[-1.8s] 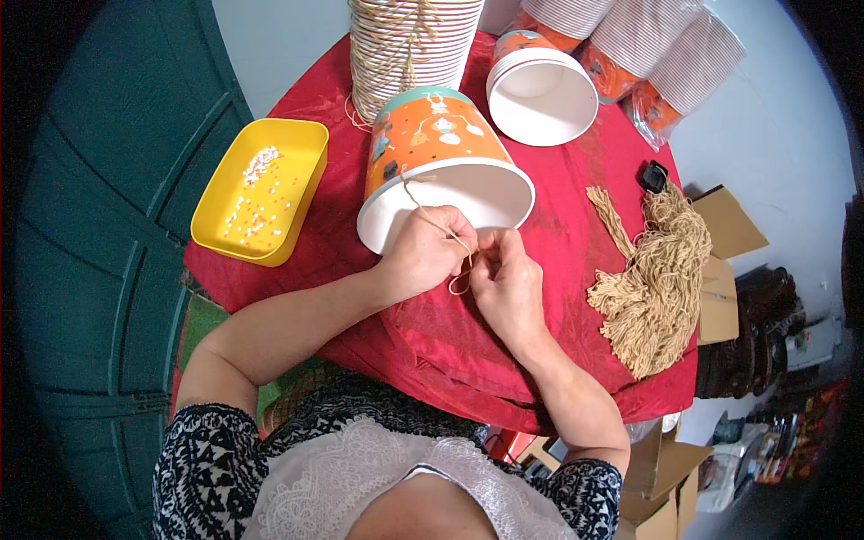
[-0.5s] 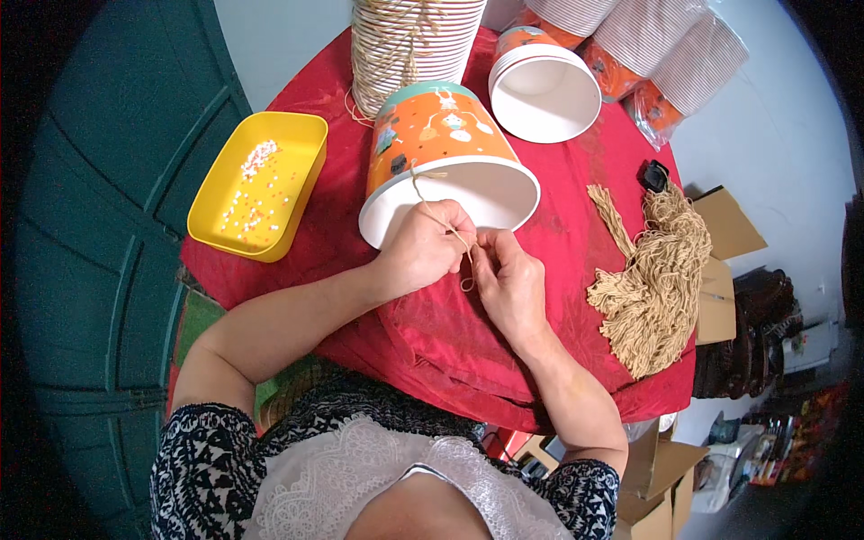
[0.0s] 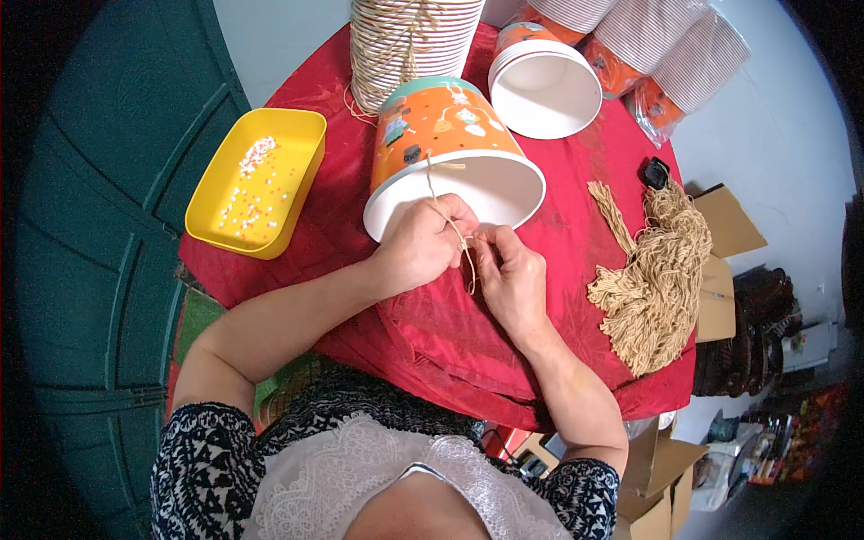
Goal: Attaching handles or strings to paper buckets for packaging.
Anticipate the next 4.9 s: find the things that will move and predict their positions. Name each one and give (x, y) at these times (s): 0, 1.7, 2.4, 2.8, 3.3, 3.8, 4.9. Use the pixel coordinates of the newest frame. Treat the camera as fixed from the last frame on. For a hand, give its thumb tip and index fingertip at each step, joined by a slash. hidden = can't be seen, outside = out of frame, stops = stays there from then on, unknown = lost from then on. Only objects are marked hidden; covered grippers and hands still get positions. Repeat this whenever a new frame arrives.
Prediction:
orange printed paper bucket: (448, 157) (447, 154) (445, 153) (445, 150) (445, 149) (444, 148) (431, 145)
left hand: (471, 222)/(472, 232) (457, 237)/(454, 239) (453, 238)/(452, 237) (450, 238)/(449, 237) (450, 234)/(448, 236) (454, 243)/(452, 240) (445, 223)/(442, 229)

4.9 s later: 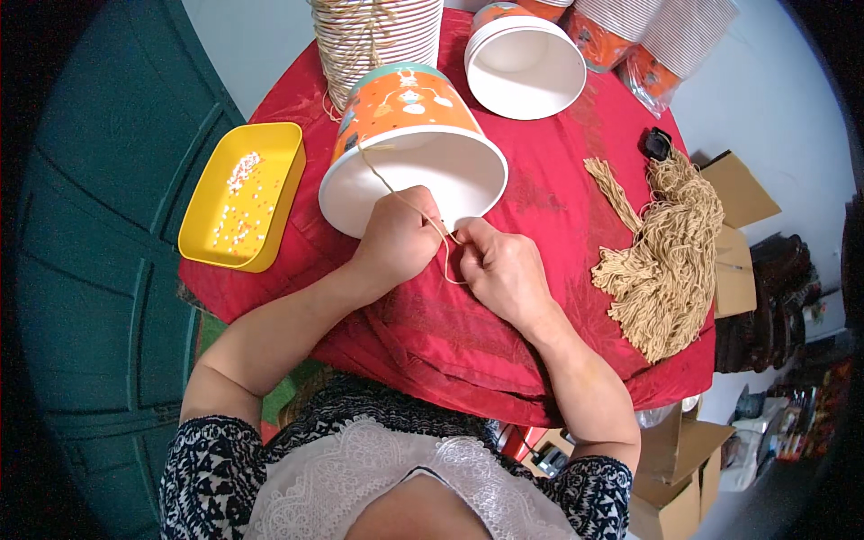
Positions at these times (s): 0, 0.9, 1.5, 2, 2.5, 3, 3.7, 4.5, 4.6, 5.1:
orange printed paper bucket: (410, 139) (424, 143) (452, 126) (480, 132) (470, 148) (457, 124) (465, 127) (484, 77) (495, 58) (516, 129)
tan twine string: (443, 240) (442, 237) (460, 216) (449, 232) (439, 235) (444, 236) (455, 234) (492, 221) (511, 216) (546, 300)
left hand: (434, 218)/(432, 224) (438, 225)/(429, 223) (458, 248)/(449, 246) (414, 199)/(371, 124) (407, 200)/(396, 154) (411, 192)/(378, 133) (411, 192)/(375, 128) (419, 187)/(365, 95) (385, 176)/(355, 86) (350, 119)/(353, 94)
right hand: (468, 250)/(463, 237) (488, 223)/(508, 238) (527, 162)/(520, 179) (542, 173)/(527, 180) (531, 189)/(522, 186) (521, 191)/(506, 168) (520, 182)/(512, 197) (596, 147)/(577, 158) (633, 144)/(607, 132) (682, 183)/(634, 145)

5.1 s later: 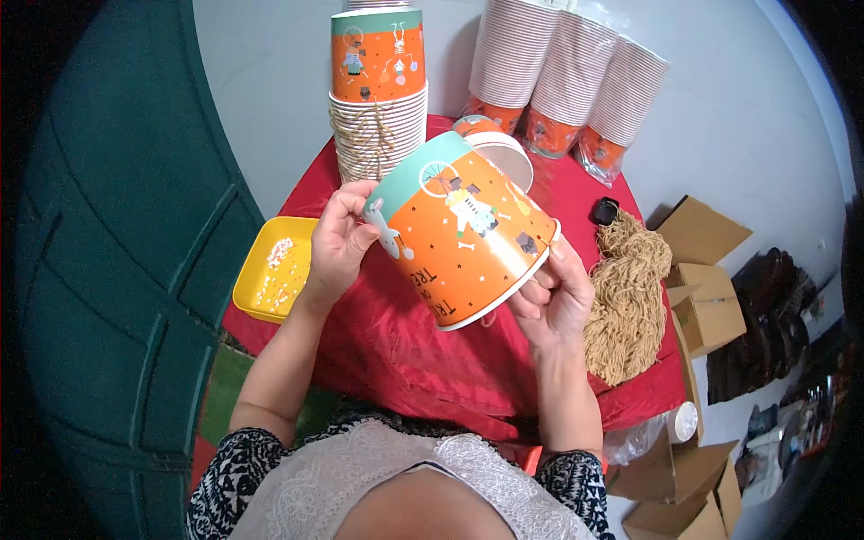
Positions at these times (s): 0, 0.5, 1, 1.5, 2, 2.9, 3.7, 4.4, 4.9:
orange printed paper bucket: (462, 229) (431, 198) (443, 200) (439, 195) (441, 197) (433, 207) (448, 218) (446, 198) (441, 198)
tan twine string: (487, 323) (456, 290) (443, 291) (455, 279) (457, 278) (448, 277) (451, 282) (462, 262) (455, 266)
left hand: (374, 226)/(373, 209) (400, 140)/(377, 158) (437, 135)/(412, 151) (424, 123)/(396, 146) (423, 128)/(399, 152) (415, 141)/(397, 165) (432, 148)/(413, 171) (428, 137)/(403, 153) (419, 143)/(400, 141)
right hand: (561, 241)/(531, 226) (532, 217)/(518, 218) (456, 243)/(439, 259) (502, 197)/(470, 212) (468, 244)/(461, 242) (470, 245)/(459, 239) (470, 246)/(455, 240) (470, 244)/(467, 262) (469, 248)/(472, 267)

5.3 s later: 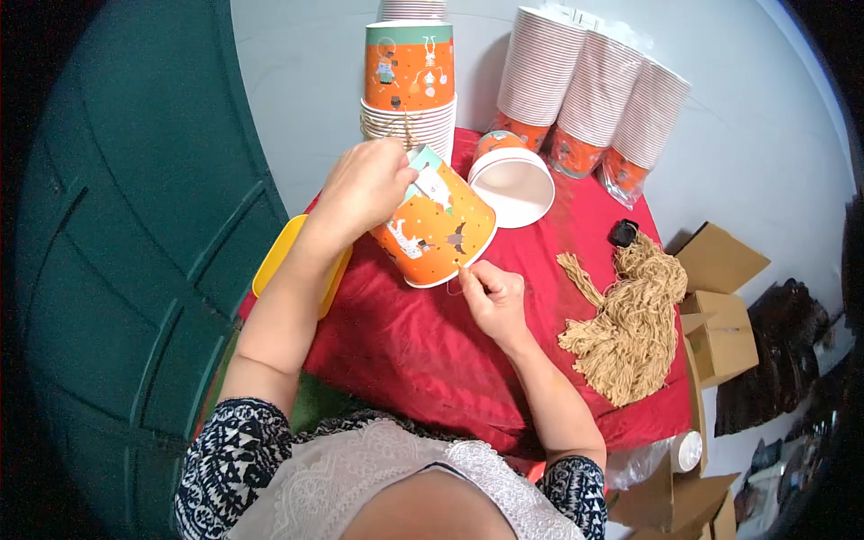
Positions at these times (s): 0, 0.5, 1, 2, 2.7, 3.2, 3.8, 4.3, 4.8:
orange printed paper bucket: (435, 220) (356, 150) (312, 15) (409, 26) (410, 56) (410, 62) (411, 67) (409, 66) (442, 76)
tan twine string: (451, 288) (365, 252) (297, 83) (399, 70) (399, 99) (398, 104) (401, 110) (412, 123) (412, 123)
left hand: (410, 170)/(396, 170) (312, 110)/(298, 106) outside outside (417, 4)/(412, 5) (433, 11)/(424, 8) (432, 16)/(424, 14) outside (481, 30)/(464, 40)
right hand: (464, 270)/(468, 287) (460, 268)/(457, 253) (478, 277)/(471, 277) unknown

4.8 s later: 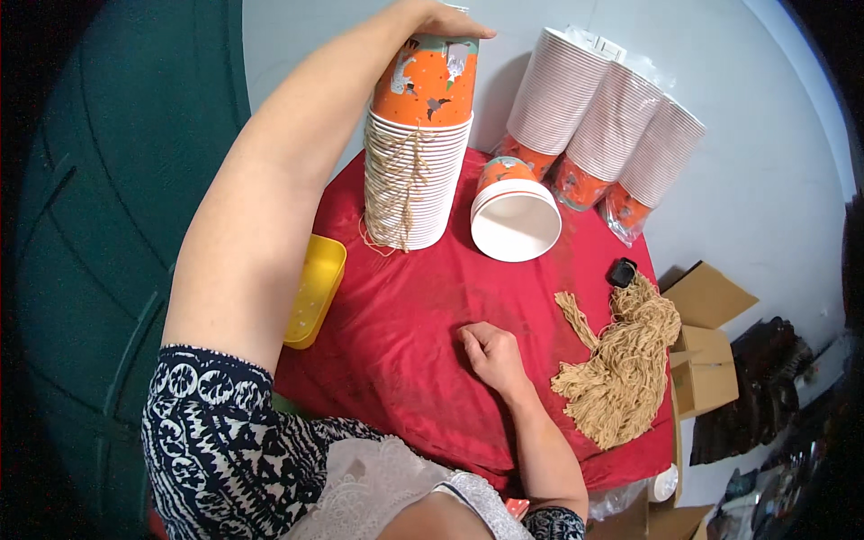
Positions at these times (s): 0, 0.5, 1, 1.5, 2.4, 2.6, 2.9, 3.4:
orange printed paper bucket: (427, 84) (391, 71) (381, 143) stops
orange printed paper bucket: (516, 224) (516, 224) (516, 224) (498, 218) (495, 241) (475, 243) (440, 254) (437, 253)
left hand: (477, 35)/(455, 44) (459, 24)/(441, 24) (523, 146)/(525, 140) (483, 178)/(495, 169) (456, 209)/(450, 197) (429, 218)/(417, 215) (400, 221)/(395, 237) (358, 250)/(362, 254)
right hand: (456, 335)/(455, 331) (448, 333)/(448, 331) (456, 325)/(460, 331) (466, 317)/(468, 322) (482, 306)/(481, 309) (497, 301)/(495, 309) (502, 302)/(498, 306) (520, 500)/(511, 512)

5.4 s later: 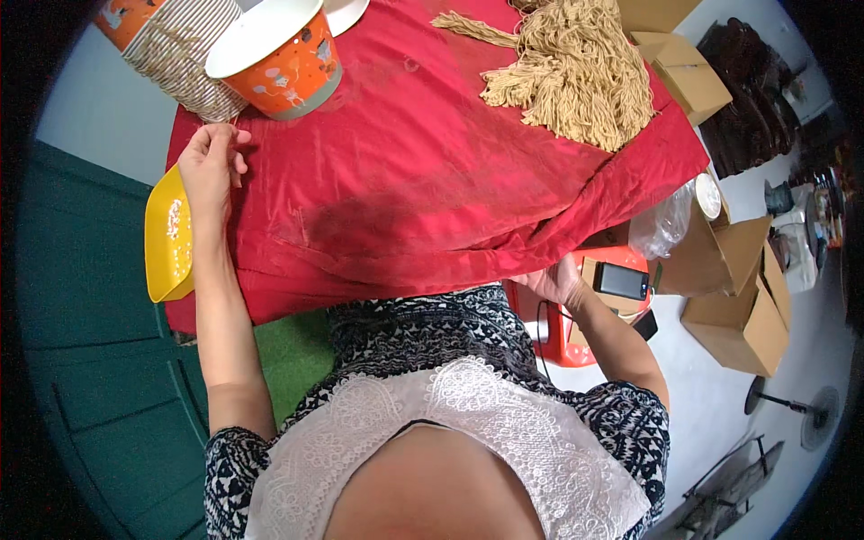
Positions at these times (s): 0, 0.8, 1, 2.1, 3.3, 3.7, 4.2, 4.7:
tan twine string: hidden hidden hidden hidden hidden (492, 34) (359, 92) (353, 95)
right hand: (550, 227)/(511, 231) (498, 255)/(488, 244) (498, 271)/(489, 257) (500, 340)/(505, 333) (531, 49)/(516, 45) (502, 42)/(502, 39) (352, 96)/(361, 89) (354, 95)/(354, 96)

